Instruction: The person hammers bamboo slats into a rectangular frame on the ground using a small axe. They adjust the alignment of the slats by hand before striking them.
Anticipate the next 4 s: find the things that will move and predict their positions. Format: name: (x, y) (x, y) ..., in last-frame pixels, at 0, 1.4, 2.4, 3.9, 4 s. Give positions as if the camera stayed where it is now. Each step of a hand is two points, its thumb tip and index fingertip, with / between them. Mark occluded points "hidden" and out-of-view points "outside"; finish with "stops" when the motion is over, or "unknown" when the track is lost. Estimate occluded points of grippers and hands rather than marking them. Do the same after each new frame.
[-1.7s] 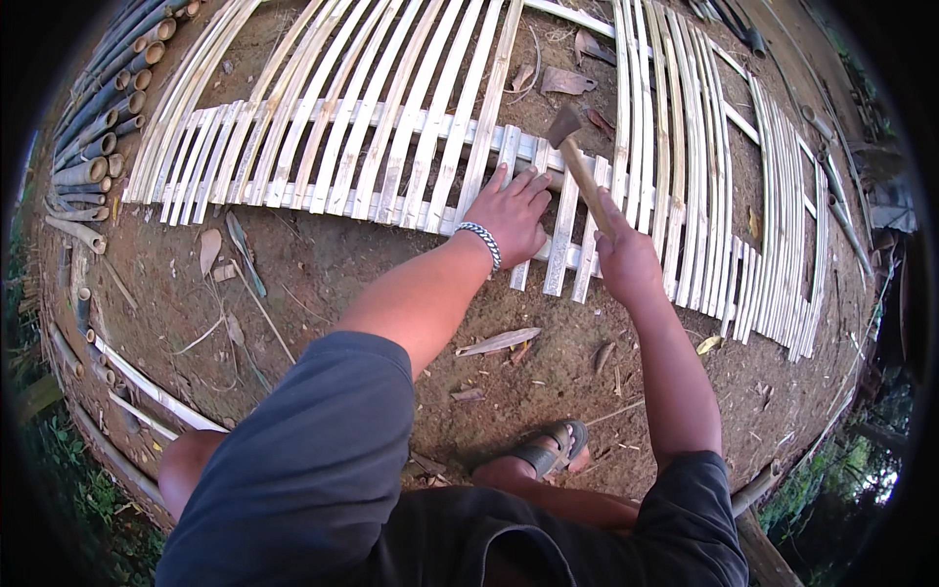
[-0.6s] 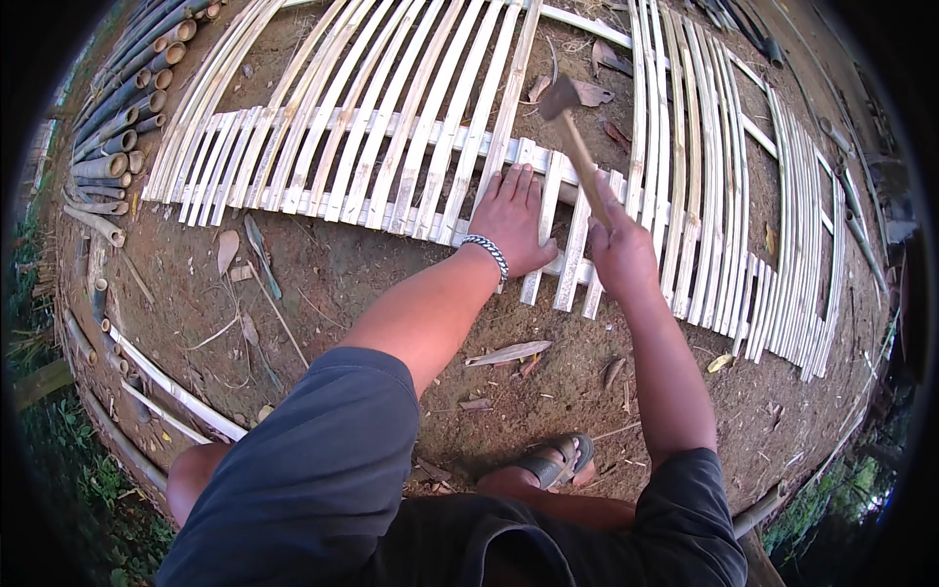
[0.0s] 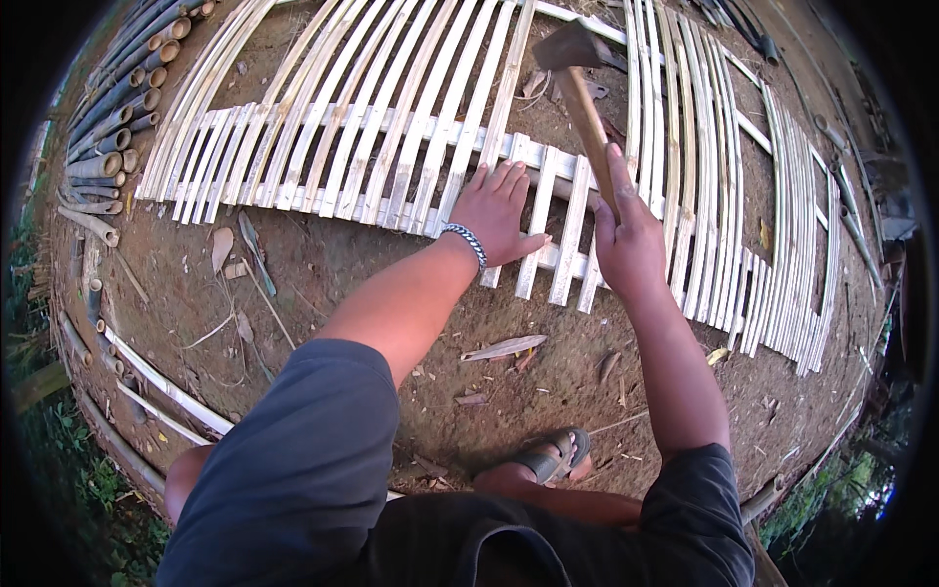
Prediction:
small axe with wooden handle: (585, 112) (644, 156) (626, 398) stops
left hand: (540, 237)/(519, 174) (579, 261)/(579, 208) (538, 316)/(561, 243) (518, 253)/(570, 223) (516, 254)/(568, 224)
right hand: (594, 212)/(597, 156) (641, 244)/(652, 197) (611, 439)/(630, 428) (613, 261)/(623, 239) (612, 271)/(623, 250)

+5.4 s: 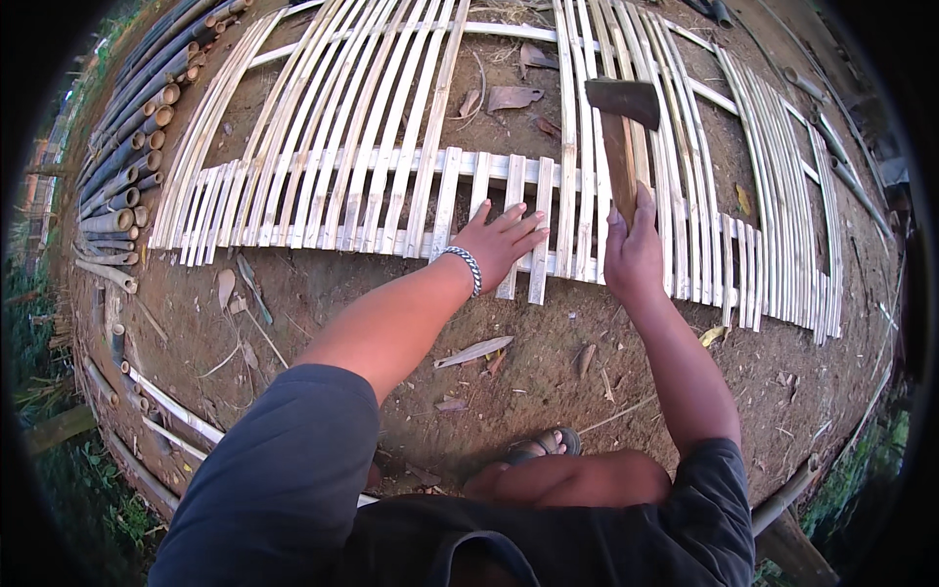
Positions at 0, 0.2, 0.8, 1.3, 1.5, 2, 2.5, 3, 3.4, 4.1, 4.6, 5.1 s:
small axe with wooden handle: (621, 150) (579, 165) (574, 119) (541, 169) (553, 168) (546, 159) (541, 178) (552, 174) (585, 168) (534, 151) (576, 183) (582, 192)
left hand: (492, 261)/(543, 230) (495, 252)/(543, 220) (488, 263)/(540, 230) (490, 266)/(545, 230) (487, 261)/(537, 219) (485, 259)/(517, 206) stops
right hand: (613, 218)/(628, 186) (602, 218)/(608, 196) (585, 188)/(597, 162) (572, 207)/(579, 194) (572, 207)/(579, 189) (584, 208)/(580, 187) (564, 213)/(566, 190) (567, 218)/(579, 209) (588, 209)/(595, 185) (586, 217)/(584, 187) (591, 231)/(603, 221) (587, 239)/(602, 231)

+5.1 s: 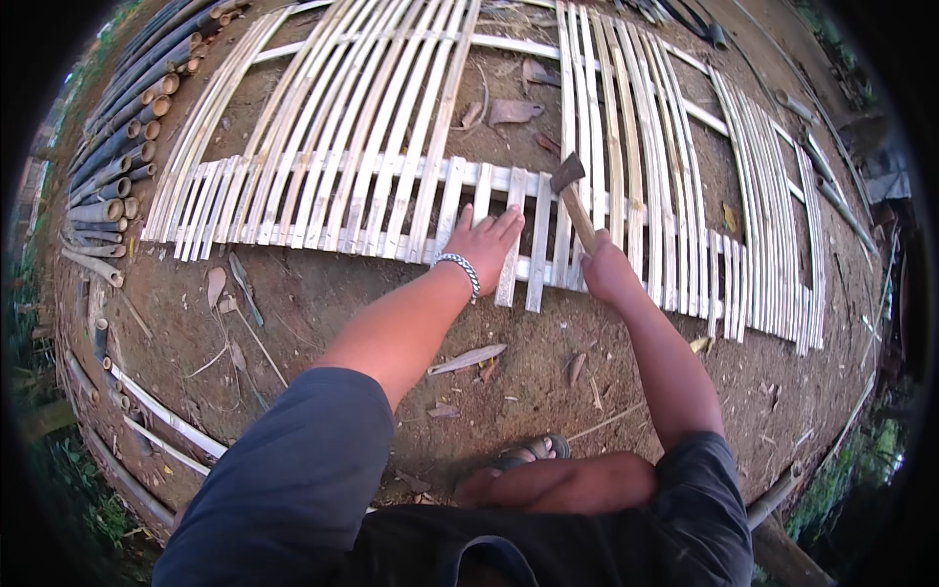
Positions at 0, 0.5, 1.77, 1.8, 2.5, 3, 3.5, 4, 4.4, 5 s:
small axe with wooden handle: (577, 208) (523, 151) (494, 180) (489, 180) (577, 184) (617, 392) (615, 395) (613, 391) stops
left hand: (480, 263)/(513, 217) (486, 251)/(472, 202) (483, 245)/(469, 205) (482, 245)/(468, 206) (486, 246)/(472, 209) (468, 235)/(462, 209) (468, 232)/(456, 200) (479, 236)/(460, 203) (480, 238)/(461, 204) (481, 243)/(457, 212)
right hand: (579, 253)/(592, 246) (544, 211)/(548, 185) (563, 211)/(528, 180) (561, 212)/(524, 182) (588, 240)/(594, 216) (610, 428)/(629, 409) stops

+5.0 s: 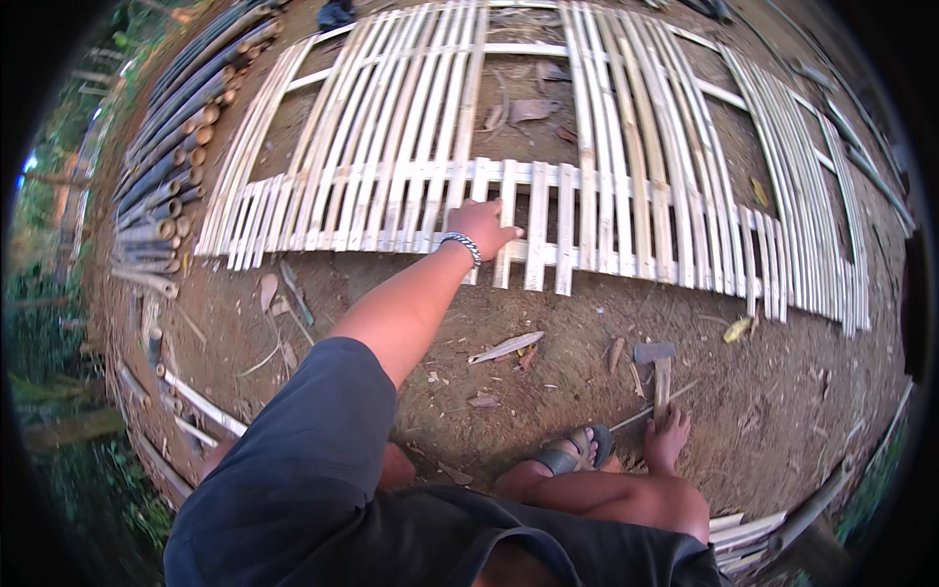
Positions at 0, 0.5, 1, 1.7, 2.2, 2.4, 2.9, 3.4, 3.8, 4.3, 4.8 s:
short bamboo slat: (506, 217) (506, 217) (506, 217) (506, 217) (506, 217) (506, 217) (506, 217) (518, 224) (515, 218) (525, 228) (527, 234)
left hand: (522, 235)/(498, 208) (454, 277)/(435, 248) (450, 284)/(429, 246) (421, 246)/(427, 258) (401, 228)/(420, 243) (400, 239)/(415, 248) (477, 302)/(480, 312) (507, 275)/(522, 290) (505, 265)/(516, 281) (511, 292)/(522, 305) (487, 264)/(483, 224)
right hand: (655, 426)/(677, 404) (665, 426)/(683, 403) (660, 428)/(682, 407) (709, 438)/(731, 415) (684, 507)/(716, 478) (645, 465)/(671, 437) (647, 377)/(673, 362) (634, 376)/(664, 366) (627, 380)/(653, 367) (541, 329)/(560, 309) (535, 274)/(522, 284)

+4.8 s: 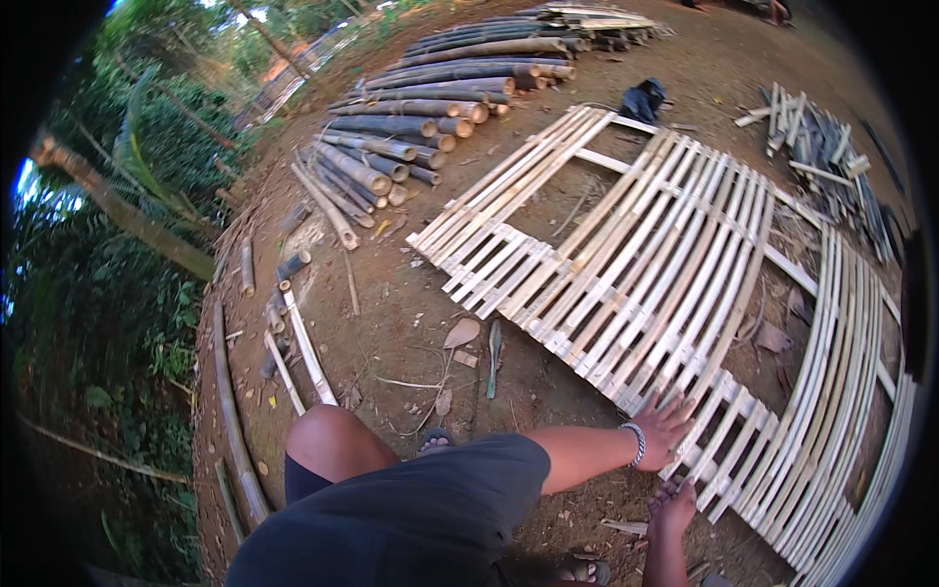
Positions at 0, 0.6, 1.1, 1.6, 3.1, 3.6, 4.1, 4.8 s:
small axe with wooden handle: hidden hidden hidden hidden outside outside (663, 521) (685, 500)
short bamboo slat: (714, 446) (714, 429) (716, 445) (720, 443) outside outside stops
right hand: (695, 479)/(679, 479) (675, 482)/(669, 495) (731, 406)/(753, 392) (733, 402)/(759, 380) outside outside (650, 552)/(675, 529) (670, 540)/(678, 511)

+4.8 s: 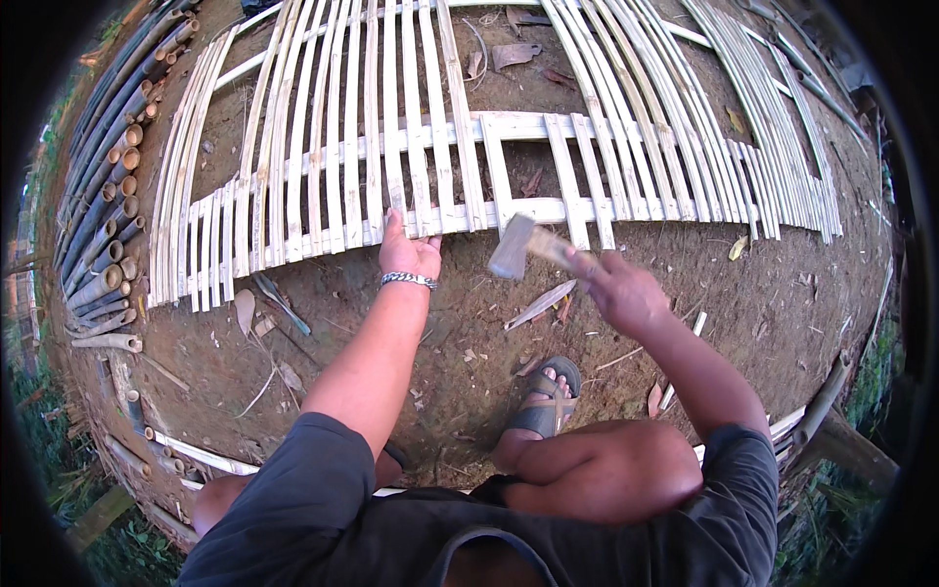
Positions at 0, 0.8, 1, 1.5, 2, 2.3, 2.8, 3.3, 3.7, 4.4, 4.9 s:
small axe with wooden handle: (543, 248) (574, 275) (579, 275) (585, 273) (607, 264) (629, 252) (591, 238) (594, 210) (597, 247) (648, 334) (647, 340)
large bamboo slat frame: (464, 94) (469, 90) (467, 87) (467, 85) (476, 88) (476, 87) (483, 92) (476, 92) (479, 93) stops
left hand: (391, 206)/(399, 201) (391, 208)/(400, 201) (387, 204)/(396, 198) (388, 207)/(397, 202) (392, 210)/(400, 205) (393, 211)/(403, 205) (400, 217)/(408, 213) (396, 221)/(405, 215) (400, 224)/(410, 218) (394, 227)/(408, 219) (390, 229)/(403, 222)
right hand: (582, 292)/(557, 262) (590, 319)/(592, 282) (571, 315)/(580, 284) (562, 300)/(576, 271) (574, 299)/(583, 289) (584, 292)/(594, 282) (600, 292)/(614, 272) (615, 280)/(622, 259) (614, 294)/(622, 272) (630, 358)/(655, 339) (545, 240)/(544, 231)

